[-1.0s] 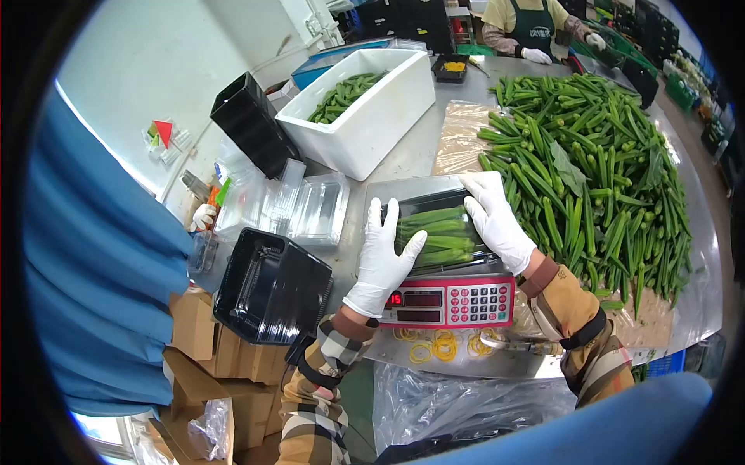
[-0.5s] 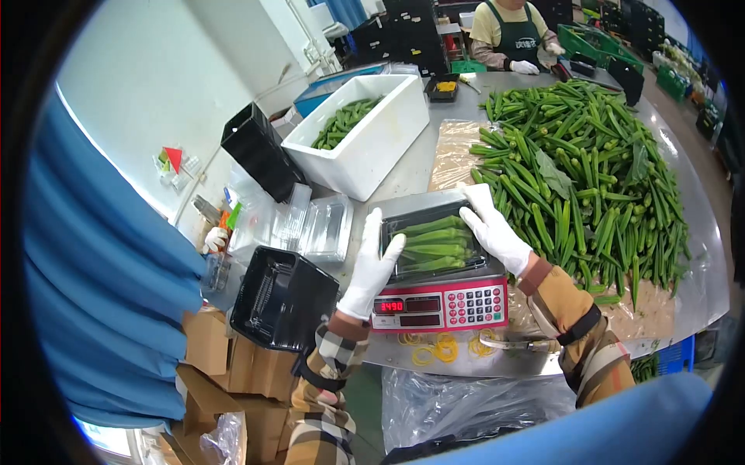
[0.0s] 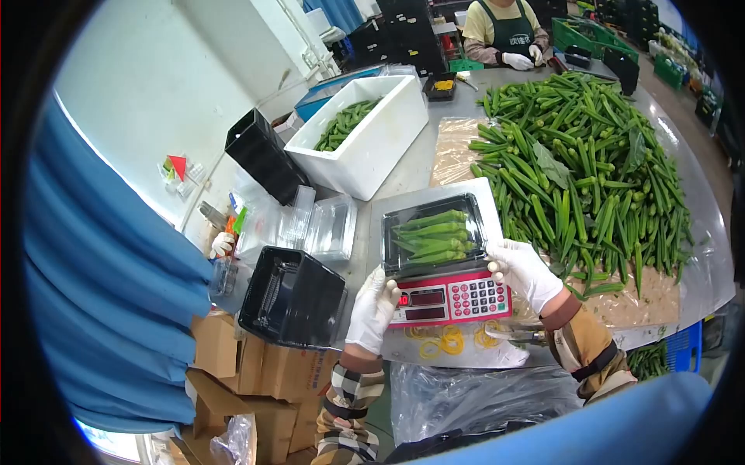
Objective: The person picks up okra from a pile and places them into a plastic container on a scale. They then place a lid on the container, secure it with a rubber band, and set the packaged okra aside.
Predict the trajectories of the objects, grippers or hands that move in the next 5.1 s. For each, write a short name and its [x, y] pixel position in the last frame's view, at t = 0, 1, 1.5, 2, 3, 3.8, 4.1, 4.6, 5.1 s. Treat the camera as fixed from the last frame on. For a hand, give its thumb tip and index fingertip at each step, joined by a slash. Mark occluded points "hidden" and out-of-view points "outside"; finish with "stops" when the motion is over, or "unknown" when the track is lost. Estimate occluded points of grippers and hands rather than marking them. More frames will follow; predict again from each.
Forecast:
black okra tray with clear lid: [433, 237] [450, 248] [508, 364] [382, 337] [447, 351] [511, 339] [501, 361] [570, 377] [553, 381]
yellow rubber band: hidden hidden hidden hidden [501, 339] hidden hidden hidden [548, 393]
left hand: [377, 270]/[383, 267] [386, 229]/[396, 229] [460, 357]/[475, 335] [359, 370]/[379, 366] [426, 381]/[441, 360] [480, 363]/[500, 349] [469, 369]/[489, 359] [561, 364]/[549, 328] [534, 370]/[522, 350]
right hand: [490, 248]/[488, 247] [478, 184]/[470, 194] [520, 294]/[518, 310] [518, 334]/[519, 328] [503, 330]/[497, 325] [542, 329]/[537, 319] [539, 328]/[532, 336] [610, 301]/[588, 291] [616, 440]/[600, 420]

